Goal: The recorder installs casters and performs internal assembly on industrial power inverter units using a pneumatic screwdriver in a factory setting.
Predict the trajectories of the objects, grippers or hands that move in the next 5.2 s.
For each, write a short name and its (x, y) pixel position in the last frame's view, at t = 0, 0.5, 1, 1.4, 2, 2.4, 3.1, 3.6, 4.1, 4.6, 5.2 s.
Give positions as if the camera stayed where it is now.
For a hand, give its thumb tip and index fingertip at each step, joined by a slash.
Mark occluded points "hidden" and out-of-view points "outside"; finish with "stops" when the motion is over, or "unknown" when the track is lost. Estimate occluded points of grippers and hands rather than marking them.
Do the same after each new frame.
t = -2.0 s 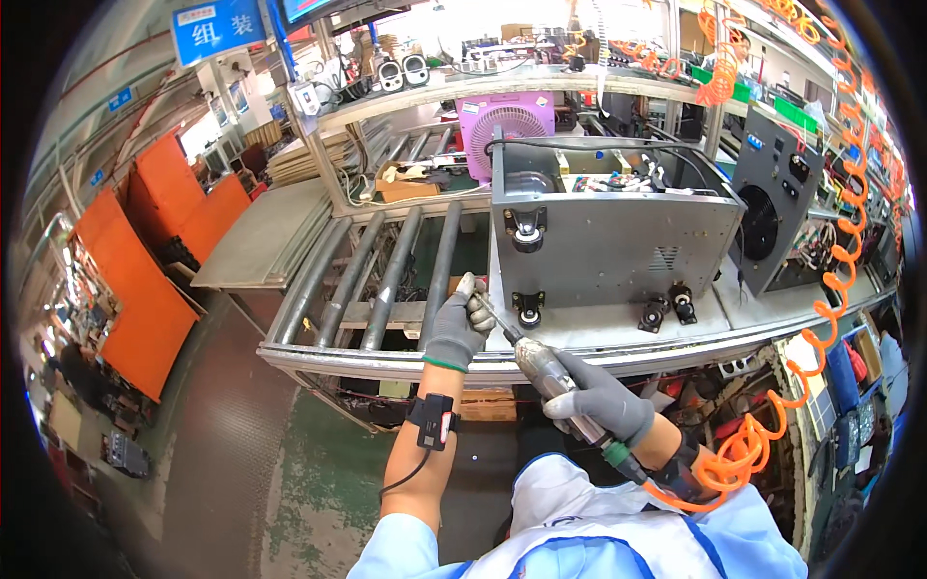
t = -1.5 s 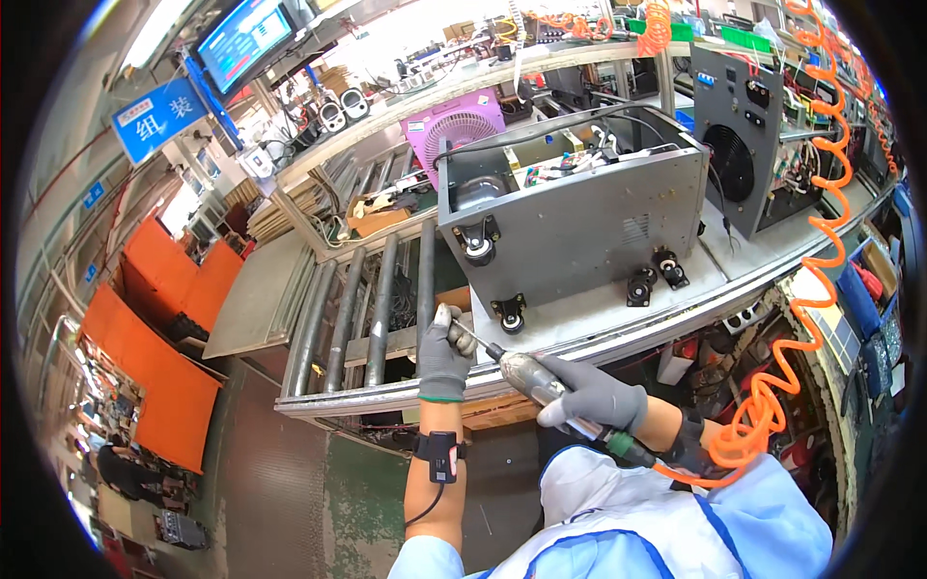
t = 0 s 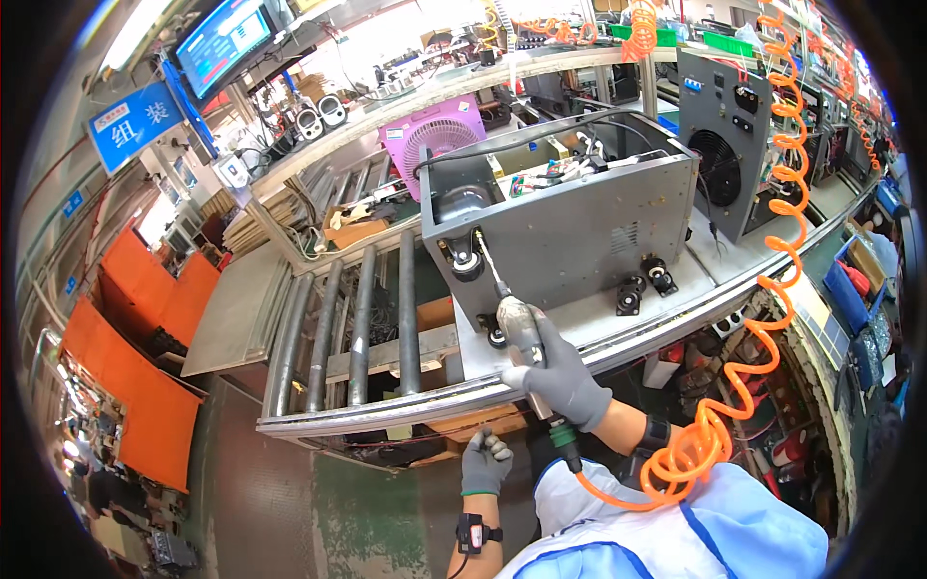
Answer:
pneumatic screwdriver with orange coiled hose: (524, 342) (506, 337) (523, 351) (795, 379) (868, 442) (867, 443) (869, 439) (870, 440) (870, 441) (790, 426) (738, 440)
handful of brass screws: hidden hidden hidden hidden hidden hidden (863, 285) (837, 280) (709, 405) (661, 421) (663, 384)
left hand: (477, 430)/(485, 430) (485, 431)/(494, 433) (519, 418)/(526, 423) (633, 378)/(640, 379) (869, 306)/(864, 301) (868, 315)/(859, 308) (868, 281)/(860, 277) (835, 267)/(839, 270) (714, 392)/(718, 391) (658, 405)/(666, 407) (657, 355)/(667, 368)
right hand: (508, 368)/(526, 307) (488, 341)/(492, 300) (502, 351)/(505, 322) (779, 400)/(800, 365) (858, 444)/(877, 435) stops

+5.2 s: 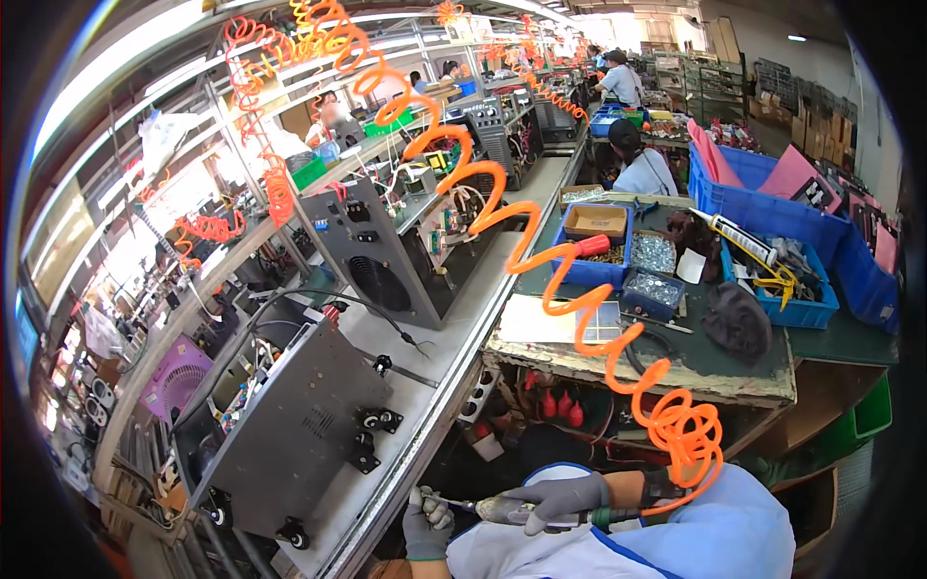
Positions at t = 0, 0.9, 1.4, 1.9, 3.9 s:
pneumatic screwdriver with orange coiled hose: (521, 512) (502, 519) (492, 511) (494, 475) (459, 436)
black swivel caster: (364, 452) (364, 452) (364, 452) (364, 452) (349, 419)
handful of brass screws: (433, 505) (420, 512) (413, 504) hidden hidden
left hand: (410, 489)/(424, 494) (402, 499)/(414, 502) (389, 485)/(411, 482) (363, 469)/(373, 467) (329, 431)/(333, 434)
right hand: (531, 531)/(489, 509) (513, 534)/(482, 521) (510, 527)/(476, 501) (518, 493)/(483, 465) (478, 461)/(443, 426)

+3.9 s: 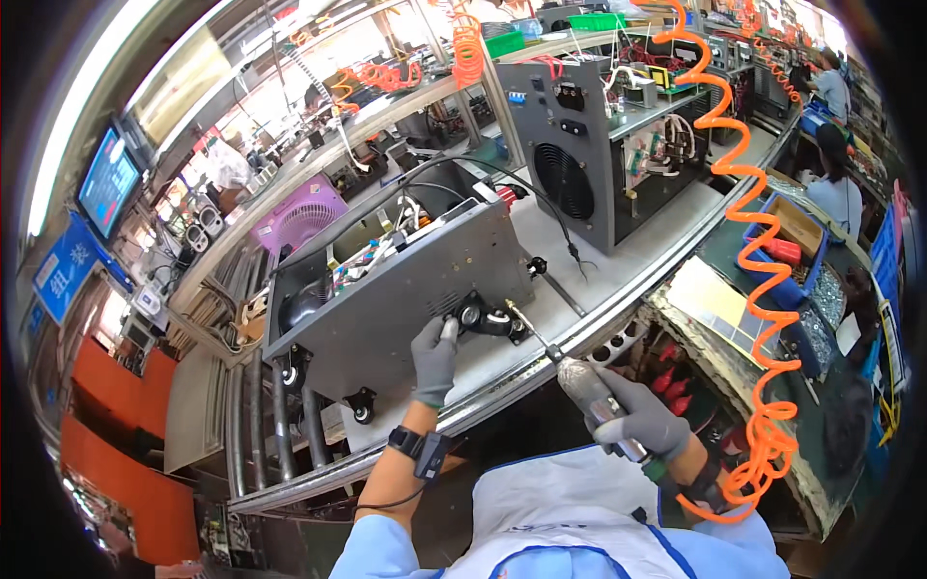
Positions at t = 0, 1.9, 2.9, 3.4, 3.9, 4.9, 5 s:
pneumatic screwdriver with orange coiled hose: (594, 398) (569, 314) (555, 311) (552, 317) (570, 387) (564, 404) (563, 405)
black swivel caster: (479, 317) (484, 242) stops
left hand: (453, 323)/(455, 327) (464, 238)/(436, 235) (455, 241)/(430, 237) (433, 280)/(442, 291) (460, 324)/(472, 328) stops
right hand: (600, 438)/(581, 376) (569, 339)/(558, 288) (548, 336)/(542, 289) (540, 339)/(531, 304) (573, 420)/(545, 378) (570, 442)/(539, 383) (568, 445)/(537, 382)

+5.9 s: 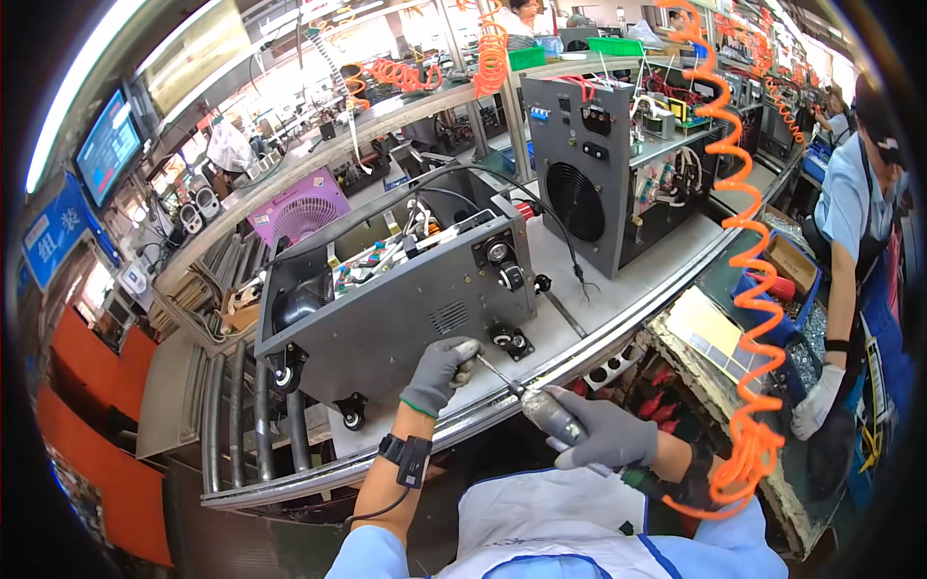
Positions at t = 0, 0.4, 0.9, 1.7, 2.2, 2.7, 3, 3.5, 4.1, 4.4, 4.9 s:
pneumatic screwdriver with orange coiled hose: (558, 421) (548, 354) (537, 339) (553, 394) (566, 399) (549, 360) (543, 355) (535, 351) (558, 389) (570, 393) (573, 348)
handful of brass screws: (473, 350) (474, 343) (482, 361) (467, 331) (476, 340) (482, 346) (477, 354) (481, 353) (477, 327) (486, 328) (488, 336)
left hand: (471, 340)/(477, 351) (469, 315)/(483, 315) (478, 331)/(488, 335) (458, 299)/(472, 308) (469, 308)/(484, 317) (473, 328)/(487, 320) (471, 327)/(482, 329) (475, 326)/(482, 330) (472, 299)/(481, 304) (488, 301)/(496, 310) (485, 307)/(497, 303)
right hand: (564, 460)/(552, 394) (553, 398)/(547, 335) (536, 366)/(524, 320) (548, 432)/(529, 382) (566, 437)/(543, 377) (550, 388)/(543, 341) (538, 387)/(539, 332) (530, 374)/(528, 330) (560, 424)/(545, 367) (569, 428)/(555, 361) (570, 388)/(565, 327)

